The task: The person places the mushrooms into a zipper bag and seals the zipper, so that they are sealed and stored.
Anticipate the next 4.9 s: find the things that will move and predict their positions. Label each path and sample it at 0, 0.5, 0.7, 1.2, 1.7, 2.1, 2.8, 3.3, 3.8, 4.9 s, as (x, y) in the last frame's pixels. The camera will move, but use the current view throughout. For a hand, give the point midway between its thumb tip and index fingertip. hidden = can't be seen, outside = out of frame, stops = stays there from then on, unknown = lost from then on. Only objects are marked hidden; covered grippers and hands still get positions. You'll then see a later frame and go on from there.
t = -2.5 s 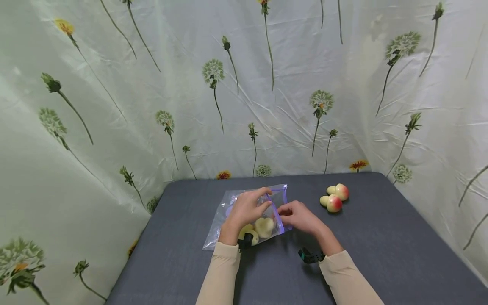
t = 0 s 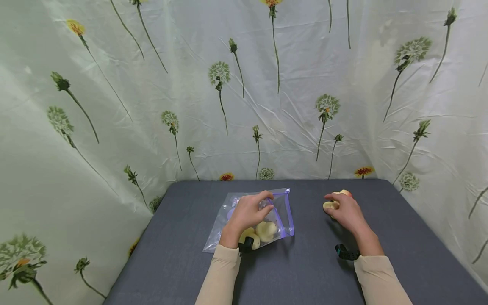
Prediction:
right hand: (324, 204) (324, 208) (325, 210) (326, 215) (324, 216) (322, 215) (320, 206) (321, 204) (322, 204) (319, 199)

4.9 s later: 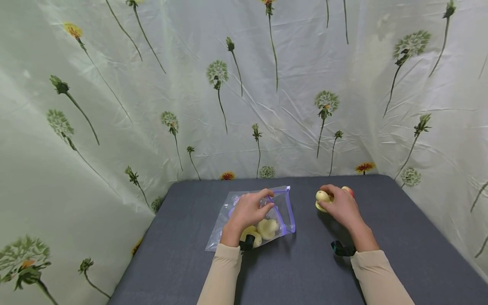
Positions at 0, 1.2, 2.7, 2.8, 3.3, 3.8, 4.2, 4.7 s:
cream toy mushroom with red cap: (323, 200) (311, 198) (286, 205) (285, 205) (281, 206) (277, 208) (274, 209) (272, 211)
right hand: (320, 196) (309, 196) (286, 203) (284, 203) (280, 205) (276, 206) stops

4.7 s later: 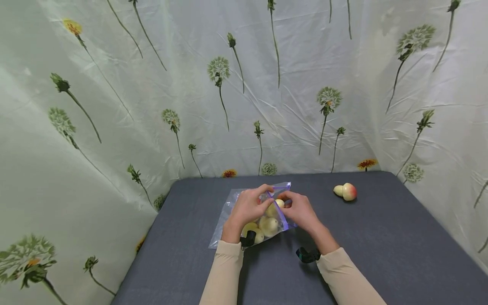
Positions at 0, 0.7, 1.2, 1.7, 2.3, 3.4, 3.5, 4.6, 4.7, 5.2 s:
right hand: (276, 204) (272, 208) (272, 208) (273, 206) (285, 202) (317, 191) (318, 190) (332, 187) stops

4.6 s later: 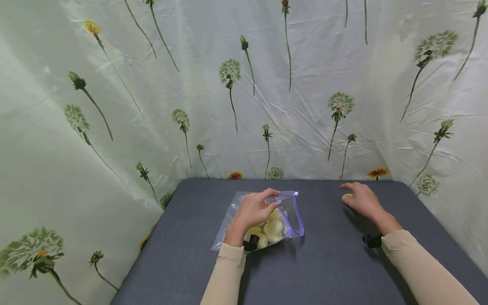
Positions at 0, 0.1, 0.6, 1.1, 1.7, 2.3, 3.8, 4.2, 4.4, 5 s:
cream toy mushroom with red cap: (348, 197) (348, 197) (349, 197) (348, 199) (348, 201) (347, 200) (338, 206) (335, 209) (334, 209) (324, 211)
right hand: (340, 195) (341, 195) (341, 198) (342, 201) (343, 202) (340, 202) (329, 203) (328, 205) (327, 206) (321, 207)

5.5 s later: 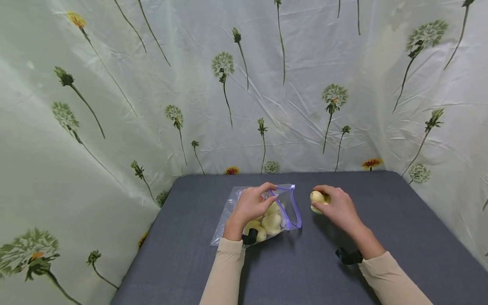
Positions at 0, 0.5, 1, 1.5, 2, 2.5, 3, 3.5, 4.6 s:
cream toy mushroom with red cap: (319, 201) (311, 203) (304, 204) (295, 206) (289, 207) (284, 208) (280, 210) (277, 212) (266, 215)
right hand: (313, 198) (307, 198) (300, 200) (293, 202) (286, 204) (283, 204) (279, 204) (277, 206) (269, 208)

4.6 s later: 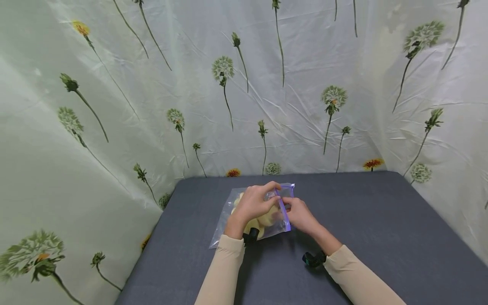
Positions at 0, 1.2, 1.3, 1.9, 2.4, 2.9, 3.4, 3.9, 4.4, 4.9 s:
cream toy mushroom with red cap: (267, 215) (266, 228) stops
left hand: (279, 195) (280, 194) (279, 194) (281, 196) (288, 205) (292, 213) (294, 228) (295, 245) (292, 262) (290, 266)
right hand: (271, 210) (280, 217) (282, 213) (297, 195) (298, 191) (296, 193) (295, 192) (296, 191) (298, 189) (301, 190)

